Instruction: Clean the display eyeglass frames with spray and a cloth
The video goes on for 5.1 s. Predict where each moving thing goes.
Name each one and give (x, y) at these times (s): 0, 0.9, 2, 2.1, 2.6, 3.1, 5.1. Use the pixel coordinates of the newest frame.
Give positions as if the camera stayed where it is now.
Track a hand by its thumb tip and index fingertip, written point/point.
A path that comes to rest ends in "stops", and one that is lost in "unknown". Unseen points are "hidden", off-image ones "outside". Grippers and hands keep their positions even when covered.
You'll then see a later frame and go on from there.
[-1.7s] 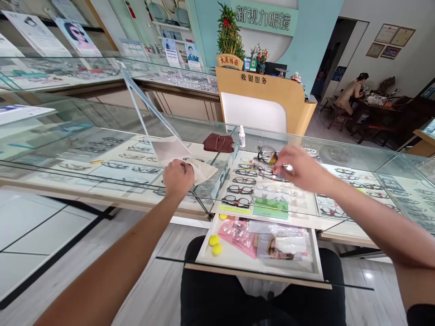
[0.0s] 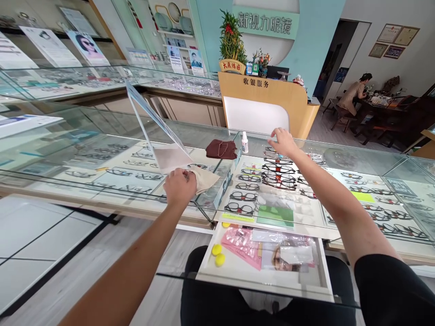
black round eyeglasses with red tags: (241, 203) (239, 202) (235, 263) (227, 262) (228, 184) (236, 178) (239, 175)
left hand: (190, 173)/(191, 175) (185, 173)/(189, 171) (184, 173)/(189, 170) (184, 173)/(189, 170) (168, 176)/(172, 170) (171, 175)/(175, 170) (174, 174)/(179, 172)
right hand: (269, 140)/(270, 138) (240, 206)/(243, 203) (239, 264)/(241, 264) (236, 259)/(238, 259) (232, 187)/(236, 188) (235, 178)/(239, 178) unknown

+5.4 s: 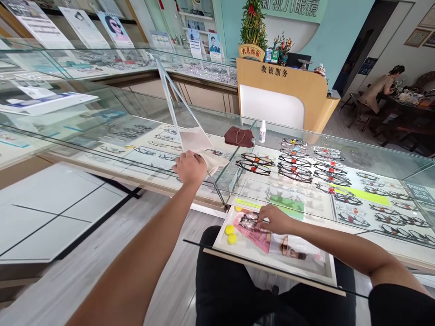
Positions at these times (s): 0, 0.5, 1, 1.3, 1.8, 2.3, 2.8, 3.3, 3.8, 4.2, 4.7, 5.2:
thin dark eyeglass frames: (250, 221) (262, 191) (254, 145) (254, 144) (256, 147) stops
small white spray bottle: (262, 132) (262, 132) (262, 132) (262, 132) (262, 132) (262, 132) (262, 132) (262, 132) (263, 130) (259, 124) (220, 139) (219, 142)
right hand: (252, 219)/(249, 210) (272, 196)/(273, 201) (258, 148)/(257, 149) (256, 142)/(257, 144) (257, 149)/(259, 150) (272, 142)/(266, 141) (262, 142)/(257, 143) (263, 140)/(258, 140) (264, 132)/(264, 131) (255, 127)/(259, 127) (216, 144)/(221, 142) (152, 207)/(154, 205)

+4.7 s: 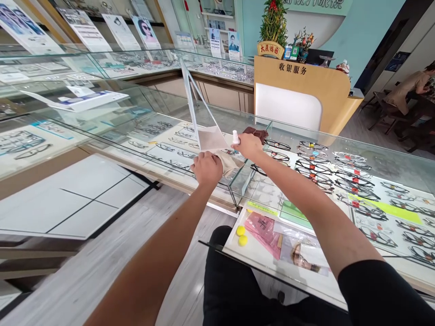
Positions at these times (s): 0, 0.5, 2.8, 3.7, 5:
thin wire eyeglasses: hidden hidden (260, 225) (277, 133) (287, 135)
right hand: (232, 144)/(237, 143) (169, 209)/(171, 207) (259, 222)/(262, 221) (281, 133)/(280, 136) unknown

